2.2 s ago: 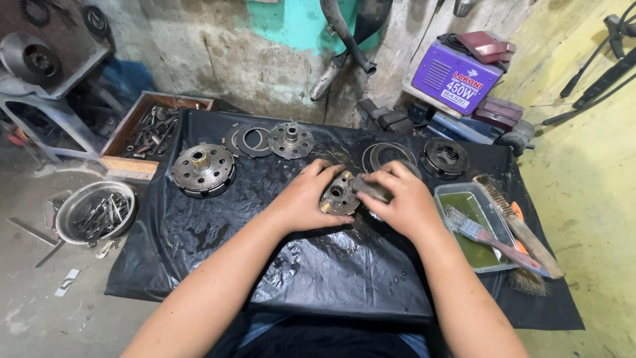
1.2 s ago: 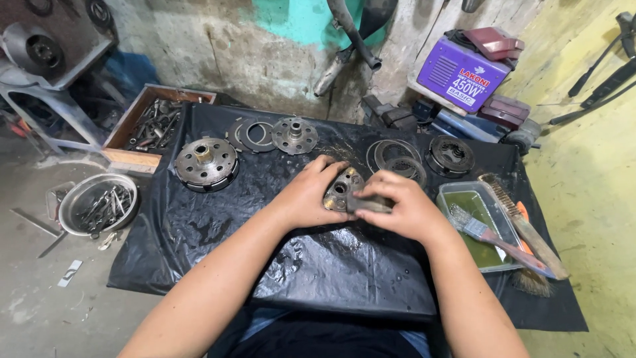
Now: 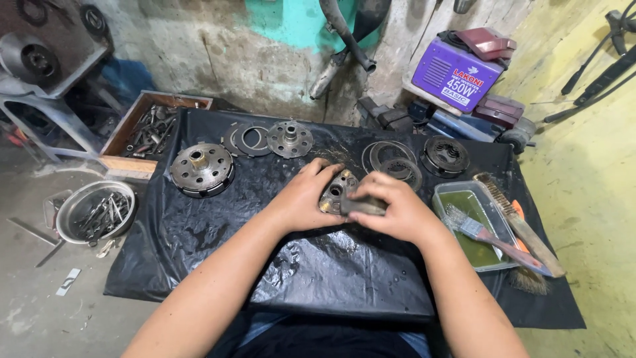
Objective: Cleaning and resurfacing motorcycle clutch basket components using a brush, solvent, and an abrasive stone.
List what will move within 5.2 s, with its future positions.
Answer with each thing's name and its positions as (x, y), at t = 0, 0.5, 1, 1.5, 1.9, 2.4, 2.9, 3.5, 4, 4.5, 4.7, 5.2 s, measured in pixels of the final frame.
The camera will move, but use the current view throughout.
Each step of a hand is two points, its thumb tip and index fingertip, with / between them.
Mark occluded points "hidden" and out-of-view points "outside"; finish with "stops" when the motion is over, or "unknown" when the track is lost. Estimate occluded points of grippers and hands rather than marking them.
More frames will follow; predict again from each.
grey abrasive stone block: (364, 206) (363, 205) (366, 194) (371, 188) (364, 195) (367, 189) (362, 194) (356, 204) (359, 196) (366, 192) (363, 198) (356, 207)
right hand: (351, 216)/(352, 198) (352, 215)/(353, 197) (356, 205)/(359, 188) (362, 198)/(364, 180) (353, 206)/(355, 189) (357, 199)/(360, 182) (352, 204)/(354, 188) (345, 213)/(346, 196) (349, 207)/(350, 191) (356, 202)/(358, 185) (352, 207)/(354, 191) (347, 217)/(348, 201)

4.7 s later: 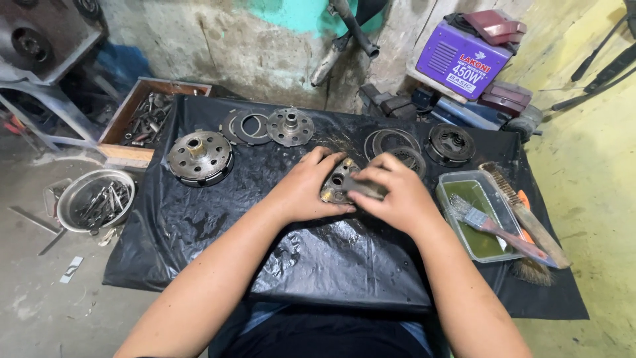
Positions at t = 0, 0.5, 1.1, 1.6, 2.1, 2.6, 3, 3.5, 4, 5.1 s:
left hand: (348, 213)/(344, 157) (347, 212)/(344, 156) (348, 214)/(344, 157) (341, 214)/(345, 152) (349, 223)/(345, 154) (348, 221)/(346, 155) (340, 217)/(348, 158) (352, 226)/(349, 158) (344, 221)/(347, 159) (346, 223)/(349, 165)
right hand: (354, 197)/(356, 180) (348, 208)/(349, 190) (354, 205)/(353, 187) (362, 186)/(363, 169) (363, 185)/(364, 166) (362, 185)/(363, 165) (362, 185)/(362, 165) (362, 185)/(362, 164) (363, 186)/(363, 166) (359, 206)/(359, 188)

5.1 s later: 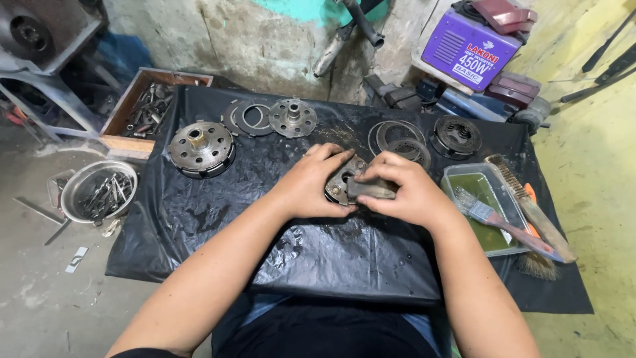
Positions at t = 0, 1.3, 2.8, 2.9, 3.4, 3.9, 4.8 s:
grey abrasive stone block: (371, 190) (371, 187) (374, 179) (379, 173) (377, 172) (368, 187) (373, 179)
right hand: (362, 198)/(361, 180) (361, 194)/(362, 178) (365, 190)/(366, 171) (371, 181)/(373, 164) (368, 182)/(371, 164) (360, 196)/(358, 179) (364, 187)/(364, 170)

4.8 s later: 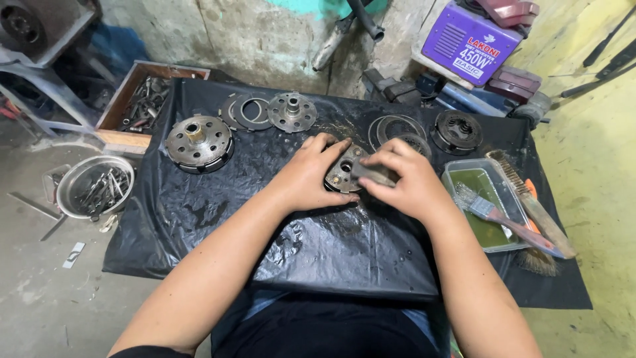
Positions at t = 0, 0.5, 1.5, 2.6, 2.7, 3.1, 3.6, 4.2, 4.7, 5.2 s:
grey abrasive stone block: (374, 174) (373, 175) (369, 181) (370, 171) (371, 170) (359, 176) (356, 174) (354, 162) (355, 165) (354, 170)
left hand: (351, 203)/(349, 142) (351, 203)/(349, 142) (350, 204)/(349, 142) (351, 204)/(350, 143) (352, 204)/(351, 144) (349, 202)/(351, 140) (348, 203)/(350, 141) (350, 202)/(347, 128) stops
right hand: (364, 183)/(364, 165) (363, 184)/(364, 165) (359, 191)/(359, 172) (363, 181)/(364, 162) (363, 180)/(366, 162) (353, 186)/(353, 167) (351, 186)/(347, 169) (352, 173)/(352, 146) (364, 179)/(360, 161) (361, 183)/(356, 166)

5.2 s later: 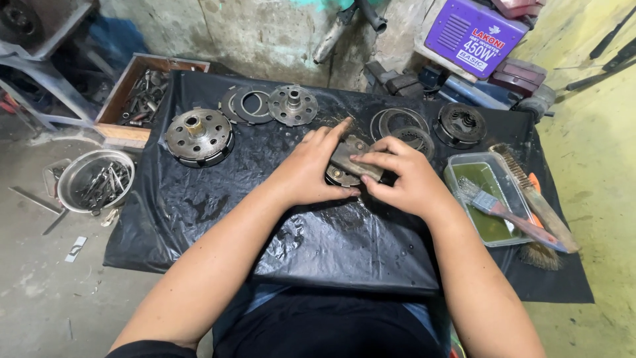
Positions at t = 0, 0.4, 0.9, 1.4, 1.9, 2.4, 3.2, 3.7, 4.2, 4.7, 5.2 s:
grey abrasive stone block: (356, 163) (358, 163) (359, 164) (359, 162) (364, 154) (363, 155) (359, 165) (360, 163) (362, 156) (365, 150) (366, 148)
right hand: (362, 177)/(358, 159) (364, 178)/(360, 158) (366, 178)/(361, 157) (365, 177)/(361, 157) (369, 172)/(365, 150) (366, 174)/(365, 151) (364, 181)/(361, 161) (367, 174)/(361, 155) (368, 170)/(364, 151) (371, 166)/(371, 145) (374, 165)/(372, 145)

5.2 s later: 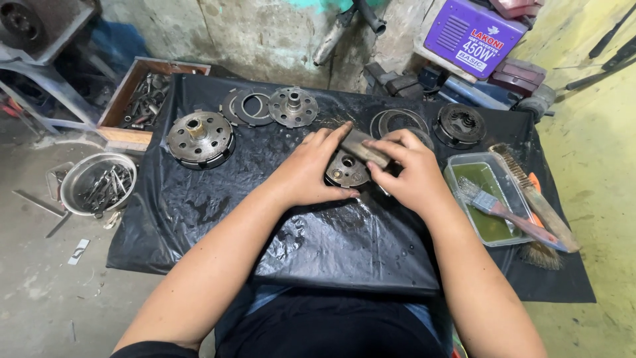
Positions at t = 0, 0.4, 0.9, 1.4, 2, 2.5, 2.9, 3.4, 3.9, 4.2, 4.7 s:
grey abrasive stone block: (365, 148) (360, 157) (363, 152) (366, 148) (369, 145) (364, 151) (365, 149) (368, 147) (367, 149) (357, 171) (358, 171)
right hand: (373, 165)/(371, 145) (368, 172)/(364, 150) (368, 166)/(368, 146) (370, 167)/(371, 145) (371, 166)/(373, 144) (367, 169)/(367, 147) (370, 166)/(369, 144) (372, 165)/(373, 143) (373, 165)/(372, 144) (370, 183)/(363, 167) (370, 182)/(365, 167)

